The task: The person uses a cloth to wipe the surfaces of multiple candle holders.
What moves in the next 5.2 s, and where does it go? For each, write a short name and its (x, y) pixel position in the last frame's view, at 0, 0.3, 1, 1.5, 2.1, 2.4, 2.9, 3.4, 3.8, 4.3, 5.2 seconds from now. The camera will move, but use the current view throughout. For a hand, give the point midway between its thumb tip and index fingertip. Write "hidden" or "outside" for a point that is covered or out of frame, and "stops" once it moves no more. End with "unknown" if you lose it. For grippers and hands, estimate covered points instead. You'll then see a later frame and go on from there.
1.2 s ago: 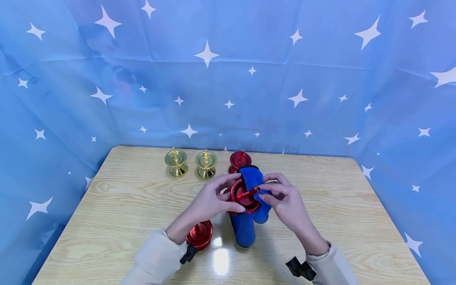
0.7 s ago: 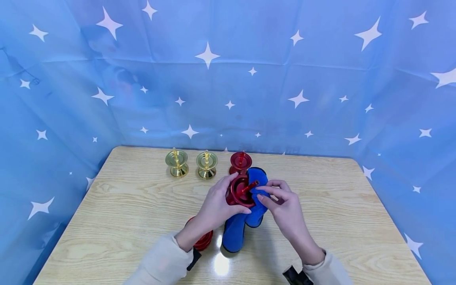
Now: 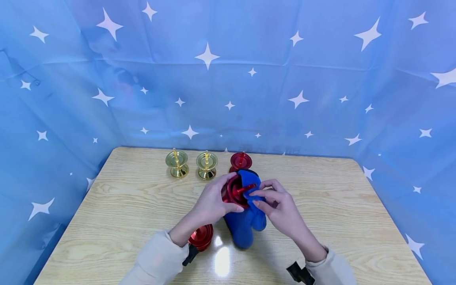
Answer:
blue cleaning cloth: (249, 212) (251, 216) (253, 219) (247, 219) (253, 223) (252, 224) (248, 222) (254, 216) (252, 216) (249, 220) (250, 222)
red metal candle holder: (236, 192) (236, 199) (240, 201) (235, 195) (236, 207) (236, 205) (236, 202) (233, 198) (236, 190) (237, 190) (240, 193)
left hand: (247, 191) (248, 195) (252, 197) (247, 192) (249, 203) (249, 201) (247, 197) (239, 185) (236, 175) (245, 189) (247, 192)
right hand: (258, 200) (259, 201) (262, 194) (257, 199) (258, 201) (260, 199) (261, 202) (272, 194) (269, 189) (262, 193) (264, 198)

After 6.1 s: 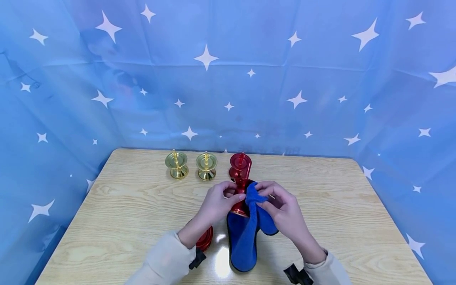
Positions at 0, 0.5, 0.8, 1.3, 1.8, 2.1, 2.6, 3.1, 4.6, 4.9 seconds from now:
red metal candle holder: (241, 194) (243, 196) (240, 194) (241, 196) (239, 194) (242, 195) (240, 195) (242, 196) (204, 178) (204, 187)
left hand: (247, 192) (251, 192) (249, 193) (250, 194) (245, 191) (249, 193) (248, 194) (250, 194) (205, 173) (205, 183)
right hand: (264, 200) (264, 204) (265, 204) (264, 205) (266, 204) (264, 203) (265, 204) (265, 205) (281, 204) (285, 205)

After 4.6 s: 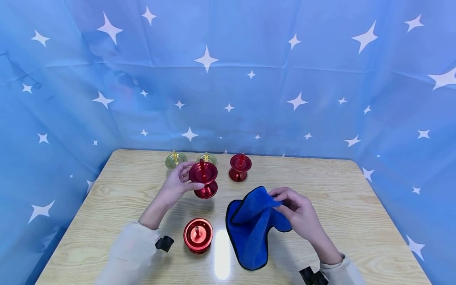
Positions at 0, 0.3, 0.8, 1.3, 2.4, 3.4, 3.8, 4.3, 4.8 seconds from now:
blue cleaning cloth: (254, 224) (255, 225) (255, 225) (256, 228) (255, 230) (257, 229) (279, 207) (271, 202) (265, 204)
red metal candle holder: (204, 179) (204, 188) (202, 192) stops
red metal candle holder: (239, 167) (239, 167) (239, 167) (239, 167) (240, 167) (238, 172) (249, 169) (252, 181) (250, 189)
left hand: (205, 174) (205, 184) (203, 189) (200, 165) (241, 163) (242, 167) (251, 163) (255, 175) (253, 184)
right hand: (281, 205) (285, 206) (285, 207) (284, 209) (280, 214) (285, 209) (311, 181) (292, 181) (268, 189)

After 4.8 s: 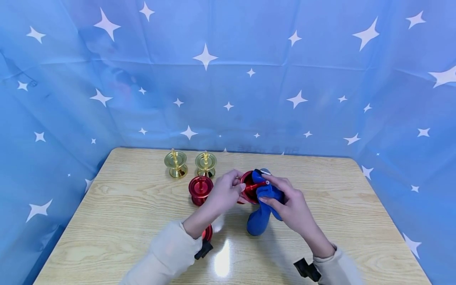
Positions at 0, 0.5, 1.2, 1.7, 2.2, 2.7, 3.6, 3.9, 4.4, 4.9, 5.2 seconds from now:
blue cleaning cloth: (265, 203) (263, 209) (268, 209) (265, 216) (264, 218) (265, 219) (278, 192) (265, 202) (261, 205) (266, 213) (262, 214)
red metal candle holder: (249, 188) (250, 191) (249, 191) (247, 197) (248, 198) (248, 199) (247, 179) (250, 181) (250, 183) (252, 200) (250, 195)
left hand: (253, 183) (255, 187) (249, 185) (249, 186) (252, 188) (251, 189) (245, 172) (249, 176) (249, 178) (253, 190) (249, 186)
right hand: (268, 188) (265, 190) (276, 184) (265, 192) (260, 198) (263, 195) (298, 169) (274, 185) (270, 190) stops

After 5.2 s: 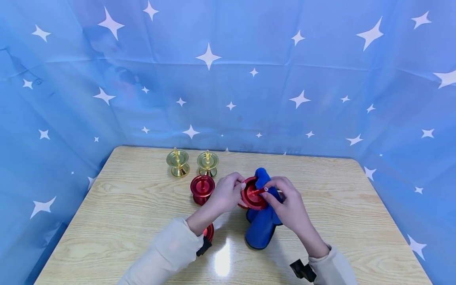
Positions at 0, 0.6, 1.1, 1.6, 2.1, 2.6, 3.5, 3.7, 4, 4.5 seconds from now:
blue cleaning cloth: (264, 214) (263, 216) (265, 208) (259, 207) (270, 217) (261, 212) (273, 220) (270, 204) (270, 203) (262, 208)
red metal candle holder: (252, 194) (253, 199) (257, 188) (253, 183) (254, 204) (251, 189) (254, 209) (252, 198) (247, 176) (254, 177)
left hand: (251, 185) (256, 187) (257, 184) (253, 181) (256, 197) (252, 180) (256, 198) (250, 182) (241, 165) (259, 172)
right hand: (270, 191) (271, 196) (276, 184) (272, 188) (268, 196) (271, 191) (267, 194) (281, 183) (285, 189) (279, 189)

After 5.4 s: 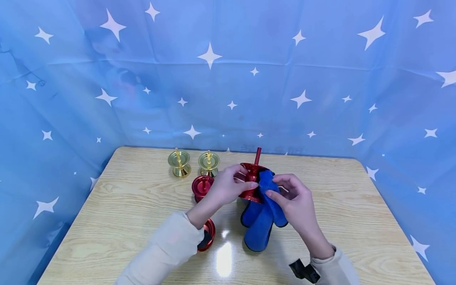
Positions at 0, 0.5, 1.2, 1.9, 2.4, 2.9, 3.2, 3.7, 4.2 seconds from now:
right hand: (275, 186) (277, 189) (276, 190) (276, 192) (275, 193) (275, 195) (279, 193) (276, 197) (277, 192)

